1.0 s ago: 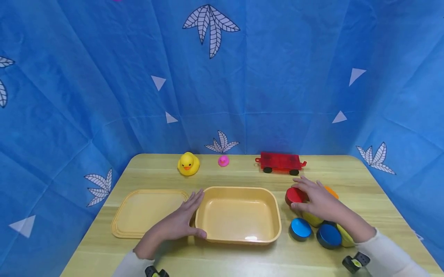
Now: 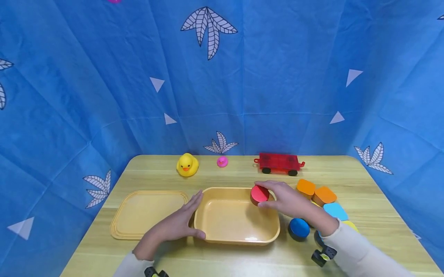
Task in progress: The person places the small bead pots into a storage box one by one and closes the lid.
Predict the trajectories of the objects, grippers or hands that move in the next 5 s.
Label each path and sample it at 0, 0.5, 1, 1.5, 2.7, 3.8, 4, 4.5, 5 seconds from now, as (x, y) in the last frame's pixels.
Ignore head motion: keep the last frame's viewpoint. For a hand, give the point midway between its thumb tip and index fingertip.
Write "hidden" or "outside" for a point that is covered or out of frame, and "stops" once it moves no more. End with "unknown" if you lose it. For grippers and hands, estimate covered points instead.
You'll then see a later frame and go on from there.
red round bead pot: (259, 195) (239, 202) (223, 205) (219, 205) (215, 206) stops
right hand: (258, 193) (238, 201) (221, 203) (217, 204) (214, 205) (242, 197) (248, 196) (267, 187) (286, 179)

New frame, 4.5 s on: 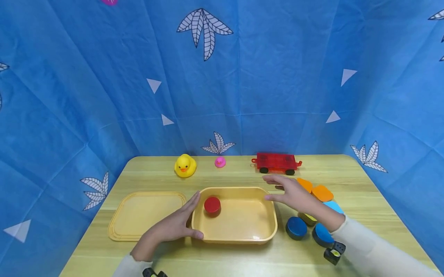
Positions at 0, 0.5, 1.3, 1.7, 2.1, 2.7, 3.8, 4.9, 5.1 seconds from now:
orange square bead pot: (304, 185) (304, 185) (302, 187) (302, 187) (299, 184) (288, 180) (250, 193) (228, 204) (228, 205)
right hand: (264, 187) (283, 178) (295, 181) (296, 185) (292, 181) (282, 179) (245, 192) (224, 204) (223, 204)

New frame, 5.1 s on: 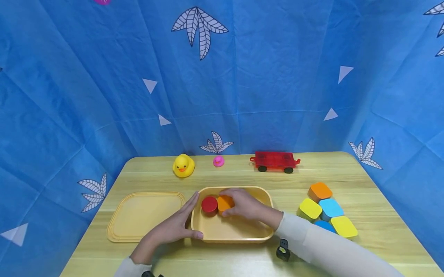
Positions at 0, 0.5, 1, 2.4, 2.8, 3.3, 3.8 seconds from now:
right hand: (222, 203) (227, 200) (241, 197) (301, 185) (311, 184) stops

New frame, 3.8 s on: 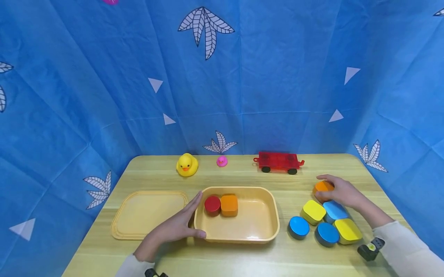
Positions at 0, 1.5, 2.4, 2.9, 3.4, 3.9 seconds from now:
orange square bead pot: (323, 190) (270, 189) (243, 204) stops
right hand: (316, 185) (266, 187) (242, 202) (241, 203) (247, 198) (268, 198)

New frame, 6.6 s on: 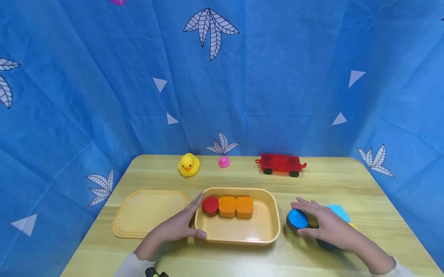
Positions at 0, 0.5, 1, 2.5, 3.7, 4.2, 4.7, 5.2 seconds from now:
blue round bead pot: (297, 220) (290, 205) (275, 198) (263, 207) stops
right hand: (292, 216) (287, 202) (273, 196) (259, 205) (267, 204) (287, 201) (305, 205) (309, 210)

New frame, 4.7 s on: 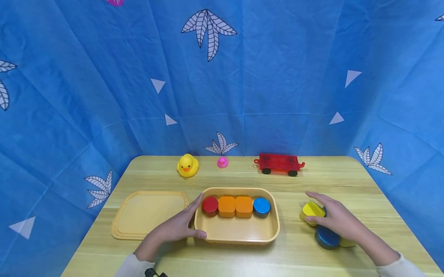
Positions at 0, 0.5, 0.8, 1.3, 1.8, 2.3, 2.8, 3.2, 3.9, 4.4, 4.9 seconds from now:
yellow square bead pot: (312, 213) (312, 212) (312, 211) (306, 205) (289, 199) (261, 204) (233, 211) (220, 217) (212, 220) stops
right hand: (304, 204) (307, 209) (307, 208) (300, 202) (284, 196) (257, 201) (231, 210) (218, 216) (209, 220) (209, 220) (214, 218)

